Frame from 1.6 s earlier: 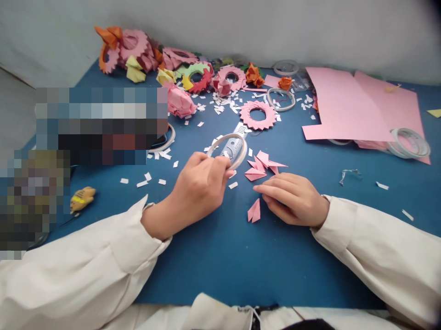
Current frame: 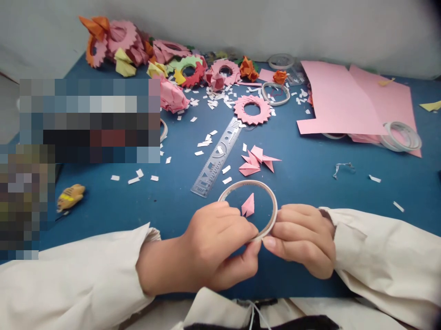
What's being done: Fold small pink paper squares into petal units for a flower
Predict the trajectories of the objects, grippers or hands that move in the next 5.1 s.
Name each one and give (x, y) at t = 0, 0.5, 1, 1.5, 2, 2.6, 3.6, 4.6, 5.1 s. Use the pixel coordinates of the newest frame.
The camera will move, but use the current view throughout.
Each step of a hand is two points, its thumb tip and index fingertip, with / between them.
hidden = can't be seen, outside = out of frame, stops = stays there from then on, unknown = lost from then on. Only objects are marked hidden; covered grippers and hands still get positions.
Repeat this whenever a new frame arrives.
thin roll of double-sided tape: (247, 211) (249, 217) (249, 215) (233, 188) (208, 157) stops
small white piece of tape: hidden hidden (266, 246) (277, 255) (255, 222) (251, 214) (238, 194) hidden hidden
left hand: (254, 236)/(251, 250) (256, 244)/(252, 258) (253, 242)/(249, 258) (231, 207)/(235, 228) (223, 169)/(221, 161) (245, 209)/(246, 221) (230, 195)/(225, 205) (253, 195)/(252, 199) (251, 204)/(243, 208)
right hand: (278, 248)/(271, 254) (274, 249)/(278, 257) (275, 248)/(277, 257) (276, 244)/(287, 265) (270, 250)/(255, 225) (266, 247)/(250, 218) (254, 215)/(236, 197) (255, 203)/(254, 175) (255, 206)/(249, 182)

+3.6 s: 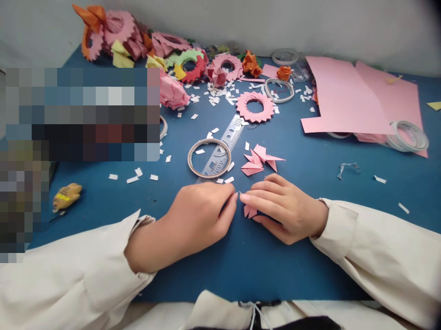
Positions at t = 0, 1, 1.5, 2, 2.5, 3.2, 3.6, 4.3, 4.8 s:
folded pink paper petal: (249, 209) (256, 201) (252, 200) (254, 200) (243, 188) (247, 185) (245, 182) (243, 186) (244, 186)
small white piece of tape: (241, 195) hidden hidden hidden hidden (248, 189) (247, 185) (247, 190) (247, 189)
left hand: (232, 196)/(227, 206) (257, 197)/(255, 200) (254, 206)/(246, 209) (251, 208)/(248, 209) (244, 198)/(247, 204) (244, 197)/(250, 201) (247, 195)/(250, 189) (245, 196)/(246, 196) (243, 198)/(248, 195)
right hand: (257, 216)/(239, 199) (258, 204)/(259, 177) (258, 207)/(253, 183) (257, 213)/(250, 188) (255, 210)/(257, 180) (258, 216)/(249, 190) (259, 210)/(248, 186) (257, 214)/(246, 189) (266, 218)/(248, 191)

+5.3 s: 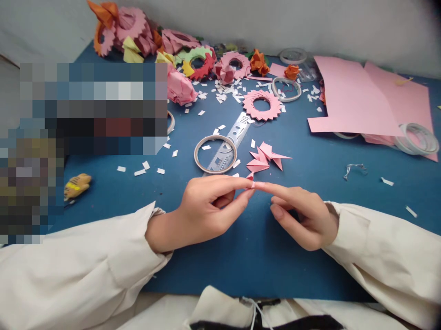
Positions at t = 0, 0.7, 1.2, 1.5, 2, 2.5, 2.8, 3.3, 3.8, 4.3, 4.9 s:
folded pink paper petal: (251, 180) (251, 179) (253, 182) (255, 183) (257, 186) (262, 195) (262, 196) (262, 197) (264, 198) (263, 197) (268, 194)
left hand: (249, 193)/(254, 188) (251, 188)/(252, 184) (252, 194)/(254, 191) (253, 196)/(257, 193) (254, 196)/(257, 192) (256, 206)/(262, 204) (254, 207)/(263, 208) (254, 209)/(260, 216) (259, 211)/(267, 207) (256, 210)/(263, 204) (246, 206)/(266, 202)
right hand: (277, 209)/(255, 185) (274, 219)/(255, 183) (281, 220)/(257, 188) (285, 216)/(259, 192) (285, 215)/(265, 191) (274, 231)/(258, 209) (262, 230)/(257, 208) (264, 212)/(255, 208) (265, 215)/(264, 215) (264, 207)/(266, 201) (265, 201)/(266, 197)

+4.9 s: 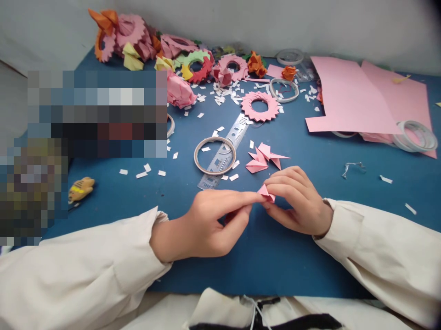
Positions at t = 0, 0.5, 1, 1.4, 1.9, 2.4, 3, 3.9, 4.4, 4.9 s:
folded pink paper petal: (266, 193) (261, 195) (248, 187) (243, 185) (242, 180) stops
folded pink paper petal: (256, 167) (256, 167) (256, 167) (259, 169) (258, 197) (256, 186) (260, 199) (261, 190) (262, 194) (266, 201)
left hand: (245, 205)/(265, 201) (250, 202)/(263, 187) (243, 189)/(257, 171) (236, 186)/(245, 173) (257, 199)/(253, 216) (251, 195)/(263, 188) (256, 205)/(263, 204) (253, 202)/(264, 196) (252, 200)/(261, 202) (254, 207)/(266, 207)
right hand: (264, 200)/(264, 197) (266, 202)/(257, 193) (266, 178)/(257, 161) (262, 175)/(261, 167) (272, 201)/(261, 198) (264, 202)/(256, 182) (268, 202)/(262, 198) (267, 199)/(260, 188) (265, 202)/(257, 188) (266, 212)/(260, 202)

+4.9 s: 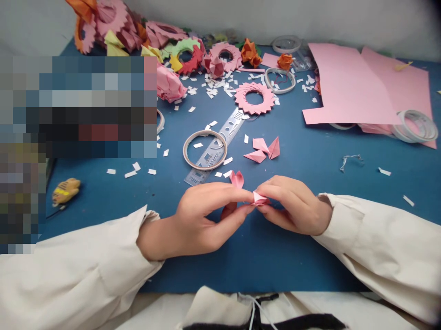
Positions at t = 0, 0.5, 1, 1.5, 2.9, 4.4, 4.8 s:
folded pink paper petal: (259, 199) (253, 204) (249, 198) (249, 193) (250, 197) (252, 217) (254, 228)
left hand: (248, 205)/(259, 205) (247, 206)/(259, 208) (251, 204)/(259, 207) (251, 203)/(259, 209) (246, 201)/(253, 202) (257, 226)/(239, 228) (260, 249)/(239, 234)
right hand: (260, 210)/(254, 199) (263, 214)/(255, 207) (263, 205)/(256, 205) (263, 200)/(248, 189) (262, 198)/(260, 201) (253, 222)/(251, 211) (255, 233)/(257, 224)

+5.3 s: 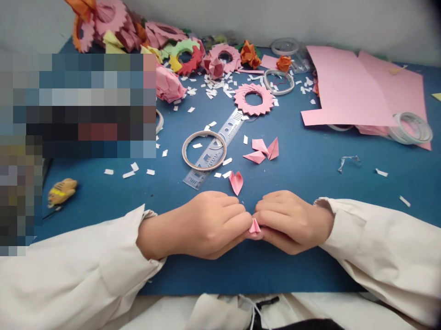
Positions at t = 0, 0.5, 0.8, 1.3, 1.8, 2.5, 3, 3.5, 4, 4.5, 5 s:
folded pink paper petal: (236, 182) (236, 182) (236, 182) (236, 182) (237, 183) (248, 193) (246, 189) (244, 188) stops
folded pink paper petal: (254, 226) (251, 213) (250, 213) (249, 206) (255, 189) (255, 184) (254, 184) (251, 188) (253, 189) (249, 192) (251, 187)
left hand: (250, 229)/(231, 236) (242, 211)/(227, 225) (245, 214)/(228, 221) (243, 206)/(228, 217) (233, 183)/(233, 166) (241, 195)/(247, 189) (241, 193)/(248, 192) (240, 190)/(247, 192) (236, 186)/(246, 185) (238, 190)/(240, 193) (237, 190)/(236, 196)
right hand: (257, 236)/(262, 236) (256, 218)/(246, 208) (255, 217)/(247, 208) (254, 212)/(247, 200) (257, 193)/(251, 187) (258, 188)/(252, 181) (258, 191)/(251, 178) (256, 198)/(248, 186) (258, 195)/(246, 187) (255, 200)/(245, 189) (252, 195)/(251, 193)

